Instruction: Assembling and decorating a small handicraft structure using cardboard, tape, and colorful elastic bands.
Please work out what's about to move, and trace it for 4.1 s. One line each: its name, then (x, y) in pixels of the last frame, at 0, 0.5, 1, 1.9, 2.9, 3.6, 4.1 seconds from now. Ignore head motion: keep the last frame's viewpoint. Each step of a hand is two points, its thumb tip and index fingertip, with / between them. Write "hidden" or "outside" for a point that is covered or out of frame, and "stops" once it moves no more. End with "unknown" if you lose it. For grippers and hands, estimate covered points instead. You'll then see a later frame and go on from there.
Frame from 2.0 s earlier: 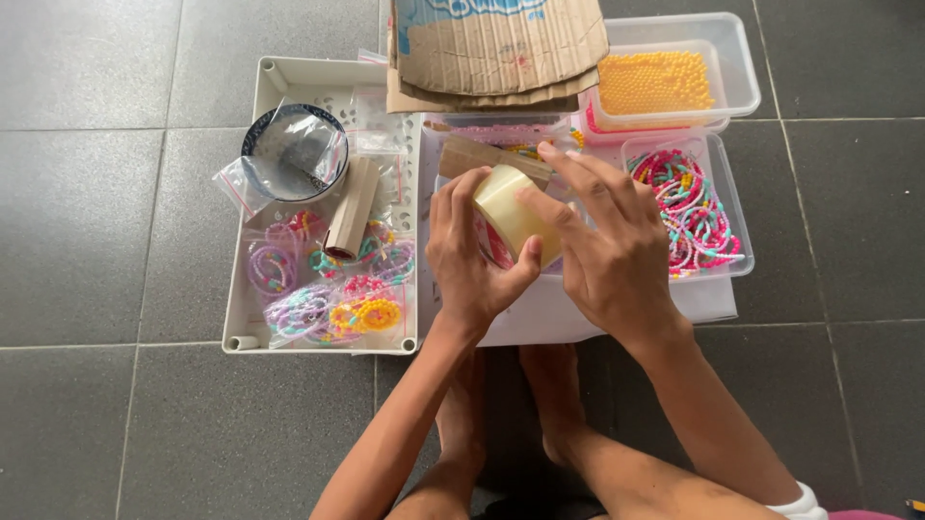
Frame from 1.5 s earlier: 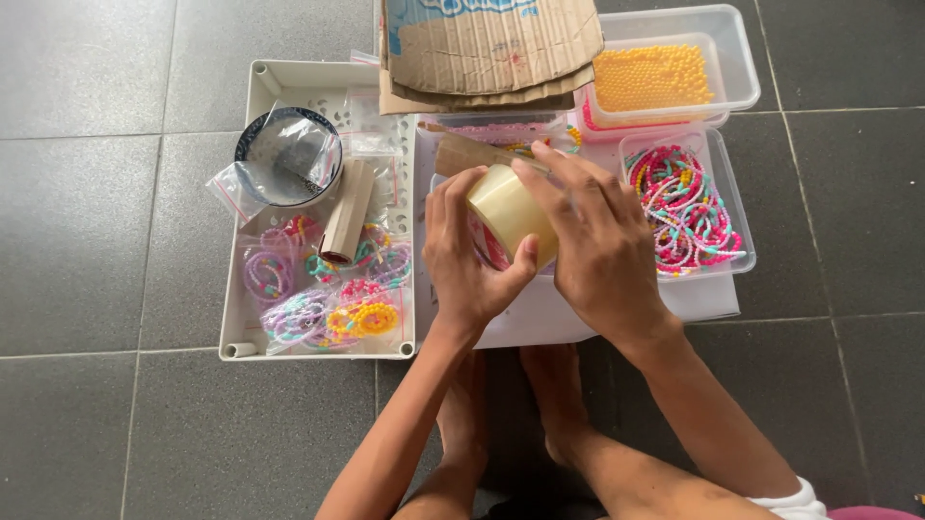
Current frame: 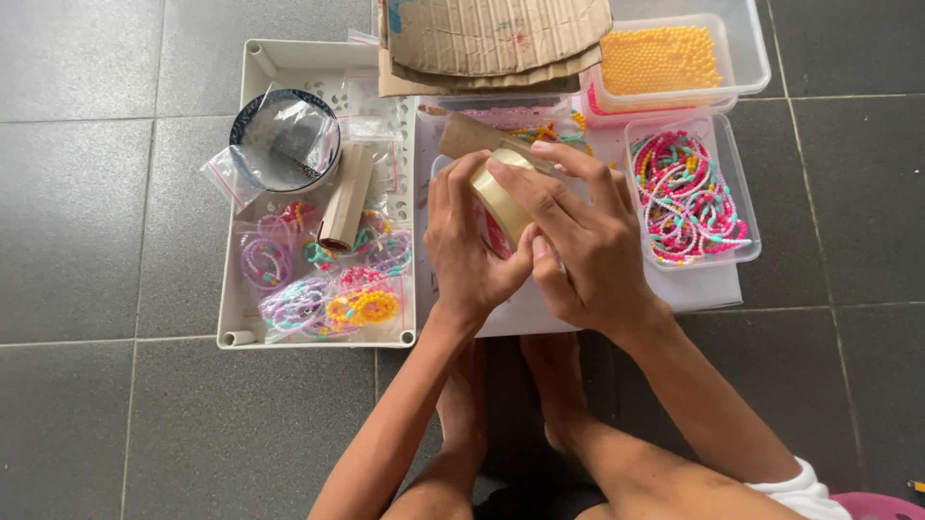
right hand: (533, 244)/(500, 168) (527, 258)/(489, 193) (524, 262)/(491, 176) (524, 243)/(499, 162) (521, 245)/(479, 169) (503, 267)/(478, 185) (507, 260)/(471, 181)

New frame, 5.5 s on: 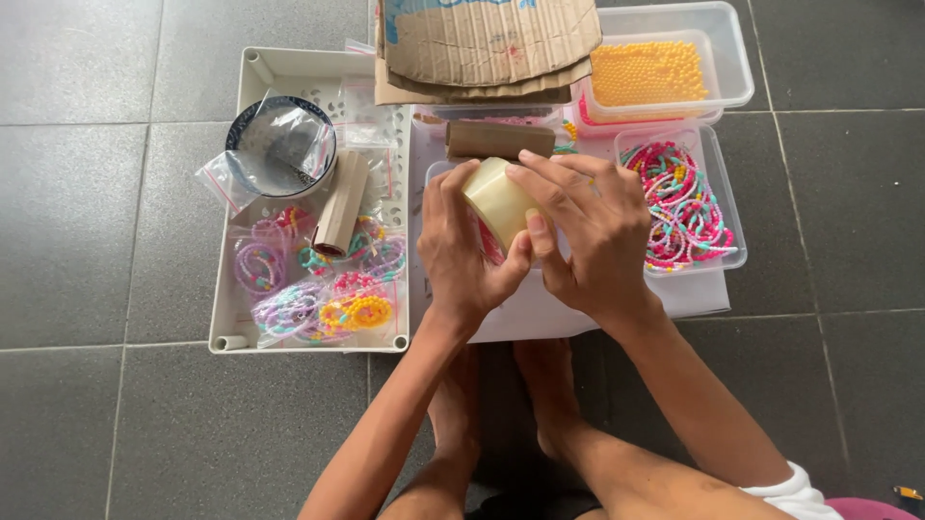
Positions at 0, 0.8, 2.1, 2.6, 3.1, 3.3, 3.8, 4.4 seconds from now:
roll of clear packing tape: (502, 207) (509, 213) (515, 221) stops
left hand: (533, 232)/(476, 164) (532, 236)/(479, 164) (539, 256)/(485, 167) (538, 253)/(485, 167) (536, 251)/(487, 167) (539, 261)/(491, 171) (537, 254)/(487, 170) (532, 250)/(482, 169)
right hand: (526, 214)/(512, 170) (527, 225)/(512, 174) (520, 190)/(522, 184) (514, 192)/(526, 183) (500, 179)/(513, 168) (501, 166)/(507, 159) (501, 197)/(517, 189) (493, 172)/(507, 168)

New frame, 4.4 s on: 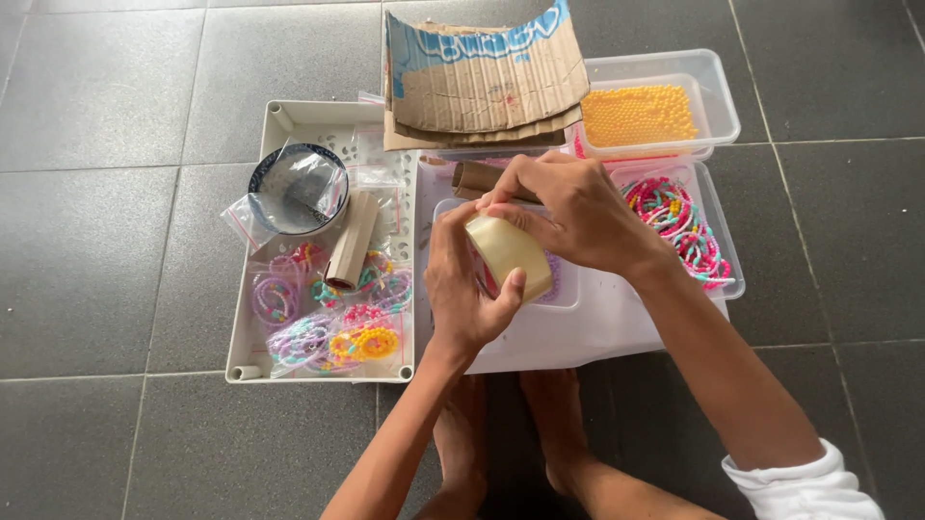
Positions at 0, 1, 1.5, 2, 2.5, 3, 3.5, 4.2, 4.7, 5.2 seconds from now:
left hand: (528, 280)/(482, 208) (510, 255)/(487, 206) (499, 222)/(501, 213) (482, 212)/(486, 209) (485, 234)/(493, 233) (461, 243)/(498, 181) (538, 267)/(538, 204) (488, 257)/(485, 249) (507, 264)/(528, 215) (489, 262)/(508, 224)
right hand: (491, 211)/(504, 207) (489, 219)/(492, 208) (507, 201)/(516, 174) (486, 290)/(526, 210) (529, 292)/(506, 214) (544, 284)/(525, 217) (551, 275)/(528, 216) (534, 280)/(522, 234) (528, 277)/(520, 230) (517, 271)/(527, 206)

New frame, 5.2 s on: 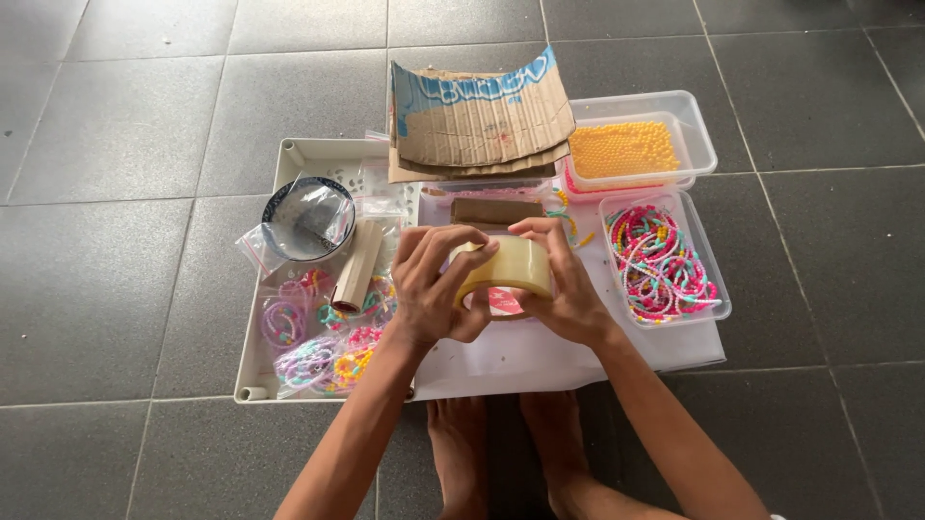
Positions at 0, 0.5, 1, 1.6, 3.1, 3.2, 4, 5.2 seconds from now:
left hand: (481, 284)/(499, 248) (452, 268)/(470, 258) (456, 265)/(473, 266) (462, 275)/(475, 266) (487, 262)/(470, 238) (472, 272)/(477, 242) (434, 269)/(476, 273) (465, 269)/(449, 279)
right hand: (509, 293)/(517, 231) (507, 280)/(514, 238) (500, 279)/(509, 243) (495, 276)/(509, 253) (499, 269)/(526, 254) stops

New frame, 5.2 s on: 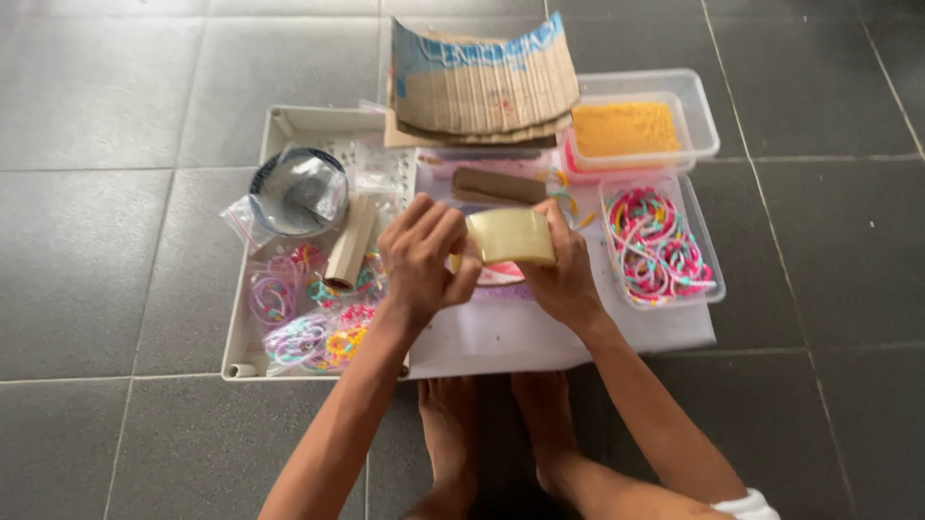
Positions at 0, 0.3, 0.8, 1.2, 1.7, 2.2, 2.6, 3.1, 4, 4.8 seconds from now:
left hand: (469, 244)/(453, 254) (468, 244)/(452, 256) (467, 245)/(451, 257) (464, 241)/(448, 252) (465, 230)/(483, 196) (492, 225)/(492, 212) (496, 220)/(483, 216) (477, 221)/(487, 221) (453, 226)/(460, 212) (463, 241)/(470, 227)
right hand: (500, 246)/(528, 234) (508, 245)/(528, 232) (530, 235)/(544, 218) (521, 245)/(524, 199) (545, 187)/(492, 190) (520, 181)/(497, 203) (517, 178)/(499, 200) (511, 179)/(495, 203) (516, 178)/(492, 200) (510, 190)/(493, 212)

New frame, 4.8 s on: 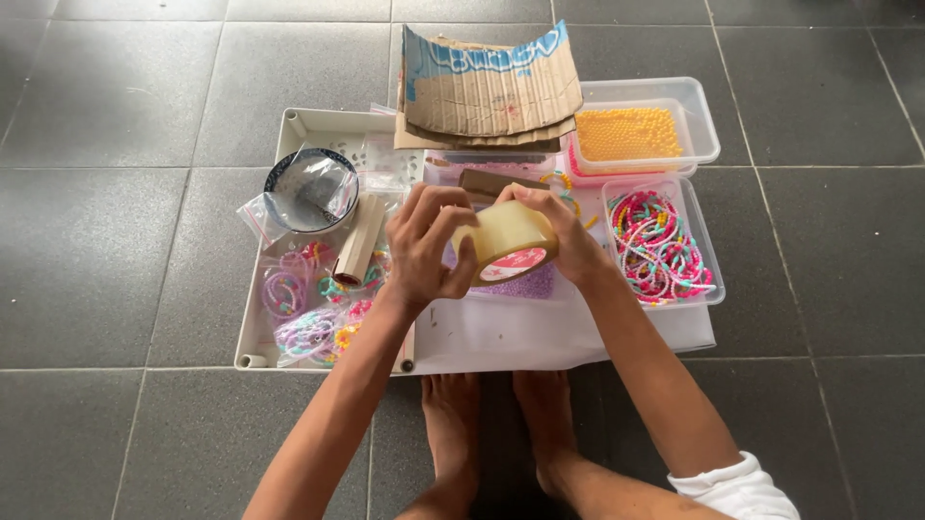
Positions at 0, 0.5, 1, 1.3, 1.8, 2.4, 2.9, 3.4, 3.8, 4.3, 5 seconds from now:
left hand: (470, 237)/(477, 224) (467, 236)/(471, 228) (444, 229)/(444, 219) (454, 240)/(461, 228) (462, 246)/(485, 238) (464, 238)/(483, 234) (462, 236)/(477, 234) (464, 235)/(474, 234) (456, 227)/(469, 230) (455, 233)/(461, 221) (488, 242)/(455, 240)
right hand: (516, 189)/(499, 211) (517, 192)/(500, 212) (519, 190)/(502, 212) (521, 190)/(504, 209) (522, 190)/(504, 212) (525, 188)/(505, 213) (524, 187)/(506, 213) (522, 186)/(502, 213) (530, 182)/(504, 210) (527, 185)/(505, 211) (535, 183)/(515, 207)

